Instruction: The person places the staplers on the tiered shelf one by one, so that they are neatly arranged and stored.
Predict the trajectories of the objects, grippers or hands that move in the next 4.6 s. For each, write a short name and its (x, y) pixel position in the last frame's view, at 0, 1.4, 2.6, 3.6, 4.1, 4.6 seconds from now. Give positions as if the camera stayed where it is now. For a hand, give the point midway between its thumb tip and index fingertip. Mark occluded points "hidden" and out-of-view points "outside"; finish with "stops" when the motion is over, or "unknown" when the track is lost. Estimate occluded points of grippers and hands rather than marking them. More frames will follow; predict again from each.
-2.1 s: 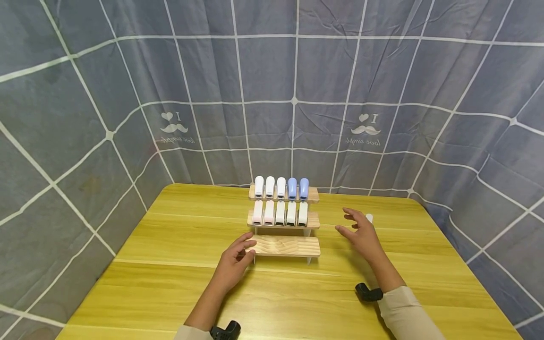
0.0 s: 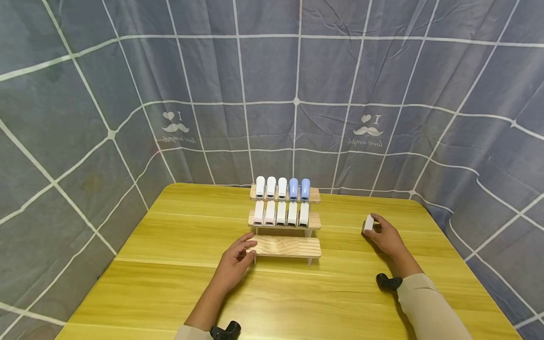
small white stapler: (368, 224) (345, 217) (317, 214) stops
right hand: (366, 223) (343, 216) (313, 214) (311, 217) stops

